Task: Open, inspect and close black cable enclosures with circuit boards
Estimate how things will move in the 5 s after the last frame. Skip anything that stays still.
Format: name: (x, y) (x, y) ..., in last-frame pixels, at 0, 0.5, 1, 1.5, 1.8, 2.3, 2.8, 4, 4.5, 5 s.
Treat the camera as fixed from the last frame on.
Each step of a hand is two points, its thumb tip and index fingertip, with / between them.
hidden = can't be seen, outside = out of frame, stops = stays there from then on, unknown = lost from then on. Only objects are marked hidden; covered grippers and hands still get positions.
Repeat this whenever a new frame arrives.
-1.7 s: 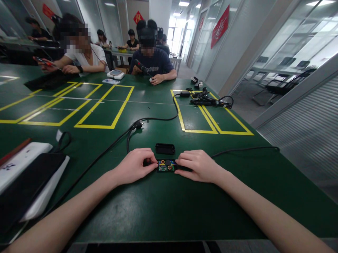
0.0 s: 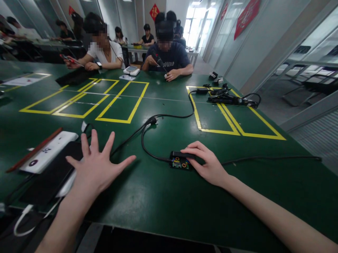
black enclosure top cover: (181, 155) (181, 159) (180, 159) (183, 163) (182, 159) (181, 160) (182, 161) (182, 161) (184, 164) (199, 147)
black enclosure bottom shell: (180, 167) (181, 166) (179, 166) (183, 167) (184, 164) (180, 167) (181, 168) (182, 166) (183, 169) (198, 152)
left hand: (131, 153)/(113, 133) (143, 158)/(127, 132) (182, 184)/(176, 146) (189, 178)/(179, 150) (183, 169)/(176, 154) (176, 169)/(174, 162) (177, 169)/(174, 164) (184, 169)/(180, 158) (182, 171)/(176, 165) (187, 169)/(194, 151)
right hand: (189, 157)/(180, 153) (186, 167)/(180, 161) (184, 168)/(180, 164) (186, 169)/(179, 163) (186, 166)/(179, 157) (185, 164)/(180, 156) (183, 167)/(182, 158) (186, 167)/(183, 158) (188, 174)/(186, 164) (204, 152)/(208, 151)

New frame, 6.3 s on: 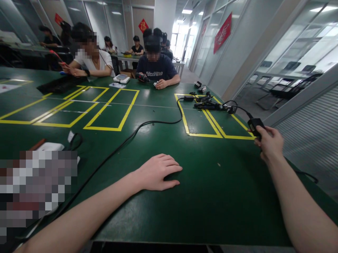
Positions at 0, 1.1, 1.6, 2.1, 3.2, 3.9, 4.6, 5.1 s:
black enclosure top cover: (257, 127) hidden hidden hidden (174, 161) (172, 150) stops
black enclosure bottom shell: (255, 128) (239, 138) (242, 139) (217, 135) (180, 171) stops
circuit board with black cable: hidden (241, 135) (234, 135) (226, 135) (174, 172) (172, 162) (173, 160) (172, 160)
left hand: (180, 183)/(183, 171) (179, 183)/(181, 173) (179, 181)/(181, 173) (179, 179)/(181, 174) (178, 187)/(179, 151) (164, 160)/(158, 160) (166, 157)/(157, 161) (160, 162)/(156, 161)
right hand: (253, 127)/(260, 128) (244, 135)/(252, 132) (248, 134)/(254, 131) (218, 138)/(223, 134) (180, 177)/(174, 158) (179, 167)/(170, 156) (183, 164)/(173, 154) (186, 162)/(184, 162)

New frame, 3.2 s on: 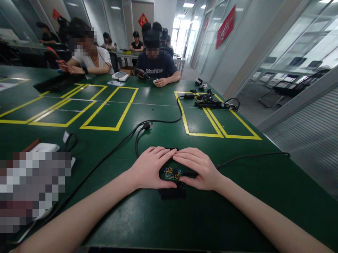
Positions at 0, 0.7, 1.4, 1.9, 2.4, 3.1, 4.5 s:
black enclosure top cover: (172, 162) (171, 150) stops
black enclosure bottom shell: (173, 193) (173, 193) (173, 193) (173, 193) (173, 193) (173, 193) (170, 165)
circuit board with black cable: (172, 174) (170, 163) (171, 161) (171, 160) (174, 169) (171, 163) (169, 162)
left hand: (176, 188)/(178, 152) (163, 160)/(157, 161) (164, 157)/(155, 161) (158, 162)/(154, 162) (161, 170)/(159, 169) (161, 164)/(160, 163) (152, 161)/(160, 160)
right hand: (179, 179)/(172, 159) (178, 168)/(168, 157) (182, 165)/(172, 154) (185, 162)/(184, 163) (189, 170)/(189, 172) (185, 165)/(183, 166) (184, 165)/(180, 164)

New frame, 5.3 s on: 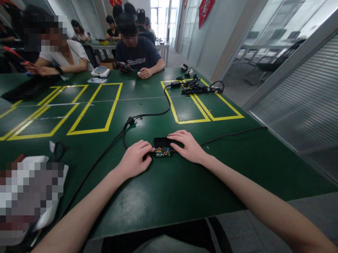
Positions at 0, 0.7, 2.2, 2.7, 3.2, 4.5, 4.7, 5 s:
black enclosure top cover: (163, 142) (163, 143) (163, 150) (163, 151) (166, 157) (164, 157) (165, 158) (163, 154)
black enclosure bottom shell: (163, 155) (163, 155) (164, 155) (163, 156) (166, 162) (166, 162) (169, 162) (165, 159)
left hand: (148, 154)/(153, 155) (149, 153)/(153, 146) (153, 158)/(157, 150) (155, 159)/(156, 153) (159, 163)/(160, 159) (168, 163)/(157, 163) (166, 159)/(159, 162) (166, 162)/(156, 158)
right hand: (171, 144)/(165, 140) (171, 146)/(166, 140) (173, 153)/(168, 153) (171, 158)/(163, 148) (169, 162)/(165, 156) (173, 159)/(165, 154) (176, 155)/(165, 152) (178, 153)/(167, 144)

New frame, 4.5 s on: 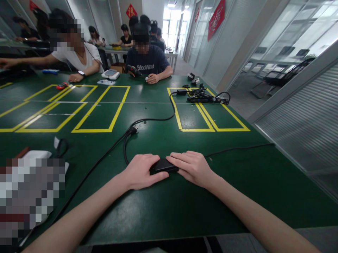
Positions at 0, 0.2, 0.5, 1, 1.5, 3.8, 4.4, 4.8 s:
black enclosure bottom shell: (166, 169) (169, 170) (166, 166) (166, 166) (164, 170) (235, 132) stops
left hand: (168, 171)/(157, 169) (167, 167)/(159, 169) (166, 169)/(157, 164) (166, 169)/(160, 162) (166, 170)/(162, 165) (159, 167)/(164, 159) stops
right hand: (174, 167)/(166, 161) (177, 163)/(166, 159) (179, 162)/(168, 151) (172, 167)/(169, 160) (170, 172)/(162, 161) (245, 127)/(244, 129) (234, 128)/(248, 119) (231, 129)/(235, 127)

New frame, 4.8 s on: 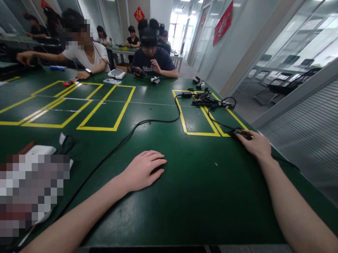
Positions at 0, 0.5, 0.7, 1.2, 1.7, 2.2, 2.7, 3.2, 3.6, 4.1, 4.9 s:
black enclosure bottom shell: (239, 137) (180, 158) (170, 177) stops
circuit board with black cable: (242, 133) (181, 152) (169, 170) (172, 167) (170, 165) (170, 164) (169, 164) (167, 160) (166, 159) (166, 161) (165, 171)
left hand: (163, 170)/(168, 164) (164, 167)/(166, 161) (166, 179)/(167, 167) (161, 180)/(169, 160) (164, 188)/(169, 154) (161, 168)/(167, 155) (158, 163)/(164, 158) (157, 159)/(160, 156) (156, 158)/(159, 157) (155, 160)/(157, 160) (150, 168)/(152, 171)
right hand: (237, 134)/(240, 133) (180, 158)/(176, 150) (171, 177)/(165, 166) (173, 173)/(168, 161) (171, 171)/(165, 161) (174, 174)/(171, 160) (176, 178)/(181, 169) (173, 178)/(175, 169) (179, 159)/(177, 159) (178, 162)/(170, 156) (178, 172)/(175, 172)

